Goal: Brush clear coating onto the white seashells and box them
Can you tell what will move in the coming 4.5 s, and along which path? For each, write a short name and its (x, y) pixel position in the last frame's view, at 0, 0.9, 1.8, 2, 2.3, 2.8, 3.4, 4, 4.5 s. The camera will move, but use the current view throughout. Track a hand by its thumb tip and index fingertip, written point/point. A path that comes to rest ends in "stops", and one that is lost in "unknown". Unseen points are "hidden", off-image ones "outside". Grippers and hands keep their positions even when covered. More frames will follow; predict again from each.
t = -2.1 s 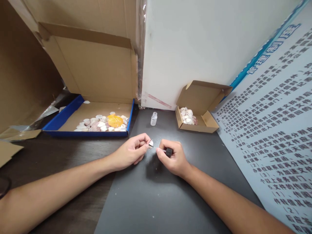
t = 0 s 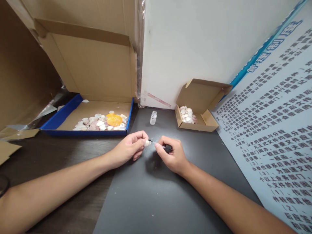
right hand: (156, 145)/(162, 154) (156, 140)/(161, 146) (155, 145)/(156, 148) (155, 145)/(157, 148) (157, 146)/(158, 147) (160, 144)/(163, 148) (159, 144)/(164, 150) (161, 153)/(158, 149) (162, 152)/(161, 148)

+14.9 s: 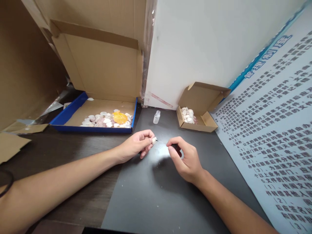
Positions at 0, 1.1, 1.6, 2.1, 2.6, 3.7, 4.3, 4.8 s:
black cap with applicator brush: (173, 146) (172, 146) (171, 144) (170, 143) (169, 145) (176, 140) (169, 145) (169, 141)
right hand: (170, 147)/(168, 149) (168, 147)/(166, 148) (168, 146)/(164, 145) (167, 146)/(165, 144) (166, 147)/(163, 145) (171, 143)/(169, 144) (167, 147)/(164, 147) (166, 146)/(164, 143)

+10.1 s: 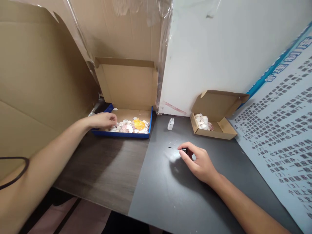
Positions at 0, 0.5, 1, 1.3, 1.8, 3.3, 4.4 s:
black cap with applicator brush: (184, 150) (184, 149) (185, 149) (185, 146) (194, 138) (204, 140) (199, 141)
small clear coating bottle: (171, 124) (171, 124) (171, 124) (171, 124) (171, 124) (180, 147) (179, 149)
left hand: (117, 125)/(116, 125) (119, 113)/(116, 110) (122, 113)/(117, 109) (127, 111)/(127, 111) (170, 125)/(169, 129) (183, 154)/(174, 150) (182, 155)/(176, 152)
right hand: (181, 151)/(179, 153) (181, 152)/(179, 153) (182, 151)/(180, 151) (182, 147)/(180, 146) (193, 139)/(189, 138) (201, 140)/(195, 135) (195, 138)/(191, 137)

